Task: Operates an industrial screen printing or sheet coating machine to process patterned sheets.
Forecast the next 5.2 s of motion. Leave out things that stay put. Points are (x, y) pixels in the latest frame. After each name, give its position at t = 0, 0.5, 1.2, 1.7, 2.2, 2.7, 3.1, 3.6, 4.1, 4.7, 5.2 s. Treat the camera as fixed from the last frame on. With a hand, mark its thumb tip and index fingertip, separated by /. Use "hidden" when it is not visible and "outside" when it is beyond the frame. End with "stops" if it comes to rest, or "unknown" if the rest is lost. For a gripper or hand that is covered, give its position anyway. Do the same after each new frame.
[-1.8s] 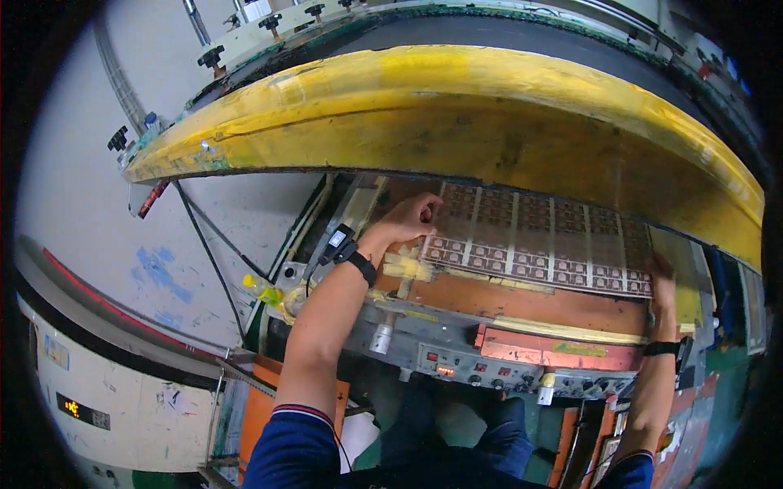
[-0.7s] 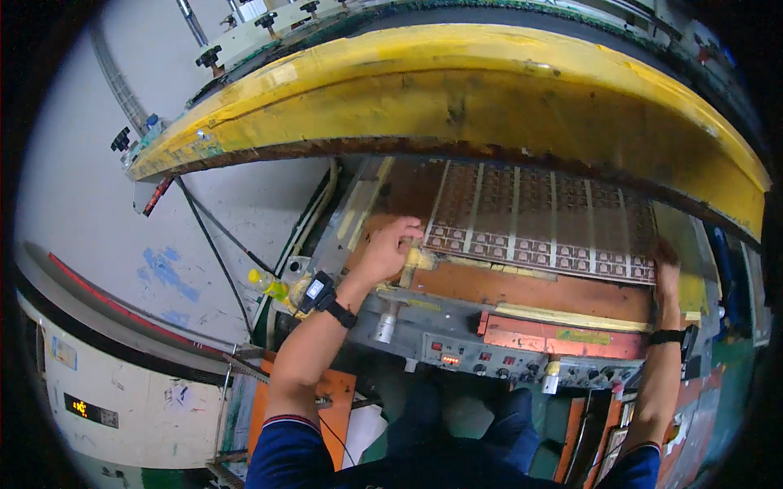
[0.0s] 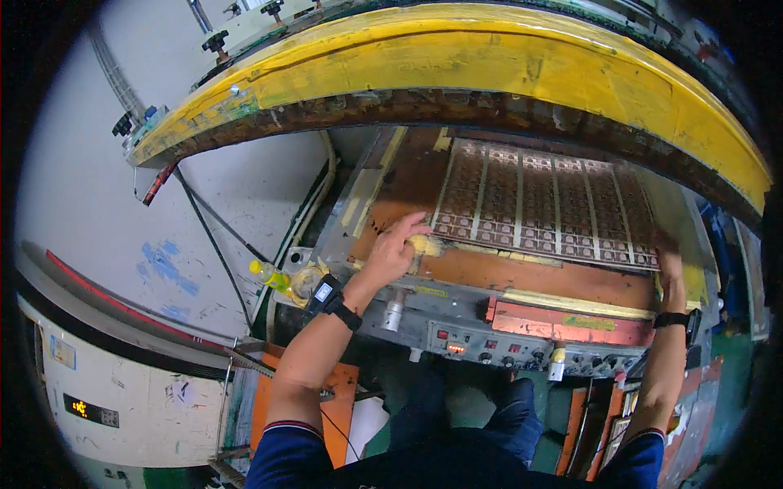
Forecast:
patterned copper circuit panel: (547, 200) (548, 201) (547, 202) (547, 202) (545, 207) (554, 212) (583, 232) stops
left hand: (406, 243)/(420, 213) (405, 245)/(419, 214) (404, 246)/(418, 211) (407, 243)/(421, 213) (410, 247)/(420, 216) (417, 248)/(429, 218) (394, 236)/(403, 210) (541, 445)/(561, 426) outside outside outside
right hand: (656, 236)/(658, 228) (658, 244)/(654, 239) (657, 242)/(656, 230) (655, 241)/(658, 231) (653, 237)/(654, 231) (655, 250)/(662, 241) (607, 306)/(611, 289) (639, 401)/(642, 381) (607, 439)/(603, 415) outside outside

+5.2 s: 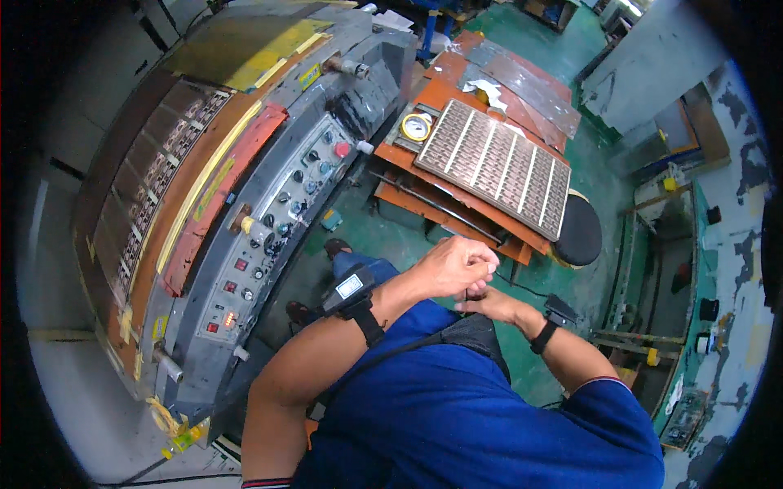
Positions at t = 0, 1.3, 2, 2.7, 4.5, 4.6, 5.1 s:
right hand: (457, 308)/(457, 301) (554, 287)/(554, 294) (587, 152)/(556, 130) outside (214, 133)/(214, 130) (234, 82)/(232, 82) unknown

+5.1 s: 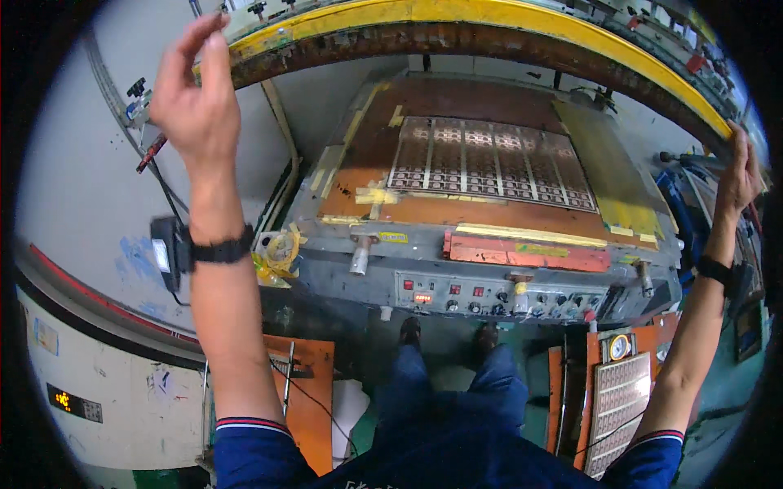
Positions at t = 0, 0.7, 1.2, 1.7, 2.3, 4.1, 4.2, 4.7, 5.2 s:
left hand: (220, 42)/(220, 25) (194, 38)/(200, 26) (248, 114)/(253, 106) (319, 171)/(337, 179) (306, 180)/(319, 190) stops
right hand: (739, 137)/(734, 122) (738, 142)/(734, 126) (694, 196)/(691, 187) (620, 227)/(620, 243) (600, 236)/(605, 252) (604, 236)/(608, 250) stops

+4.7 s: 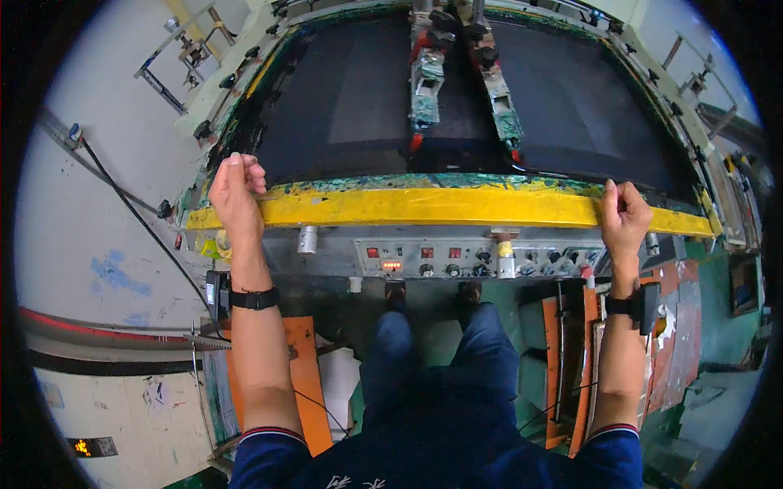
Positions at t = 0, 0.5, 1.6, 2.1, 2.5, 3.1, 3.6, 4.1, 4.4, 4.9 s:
left hand: (235, 155)/(252, 159) (231, 158)/(249, 162) (245, 154)/(258, 154) (229, 149)/(243, 150) (243, 152)/(261, 157) (244, 151)/(262, 156) (254, 150)/(262, 154) (241, 167)/(250, 158) (243, 231)/(251, 205) (284, 151)/(282, 134)
right hand: (610, 182)/(614, 201) (610, 182)/(614, 200) (606, 200)/(613, 212) (538, 221)/(543, 210) (549, 230)/(552, 218) (551, 225)/(551, 215) (552, 225)/(552, 215) (554, 226)/(553, 215) (555, 222)/(554, 210) (550, 227)/(548, 215)

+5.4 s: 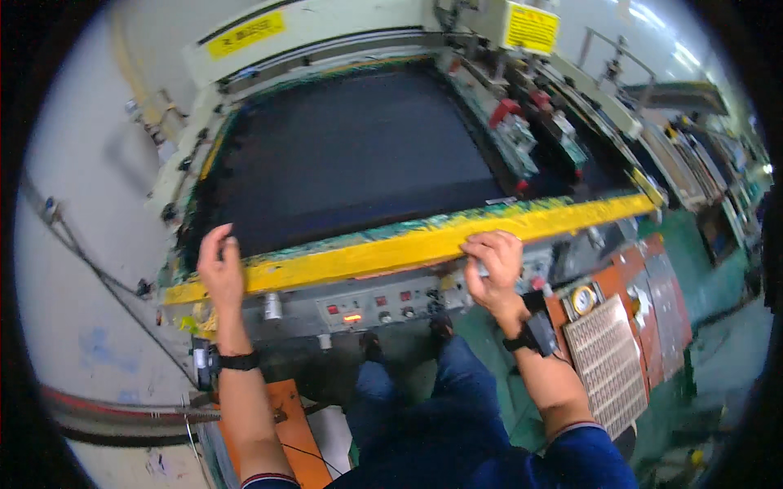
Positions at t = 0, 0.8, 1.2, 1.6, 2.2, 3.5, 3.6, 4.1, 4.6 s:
patterned copper circuit panel: hidden hidden hidden hidden (385, 168) (392, 181) (363, 185) (389, 231) (390, 242)
left hand: (230, 240)/(227, 228) (220, 240)/(220, 228) (229, 239)/(228, 229) (289, 294)/(287, 284) (272, 202)/(272, 199) (258, 205)/(260, 199) (238, 218)/(243, 213) (240, 294)/(241, 271) (179, 280)/(198, 261)
right hand: (474, 258)/(470, 248) (469, 259)/(465, 247) (477, 263)/(470, 248) (510, 286)/(501, 280) (555, 211)/(553, 208) (503, 138)/(494, 127) (499, 125)/(479, 127) (578, 218)/(551, 196) (590, 244)/(575, 217)

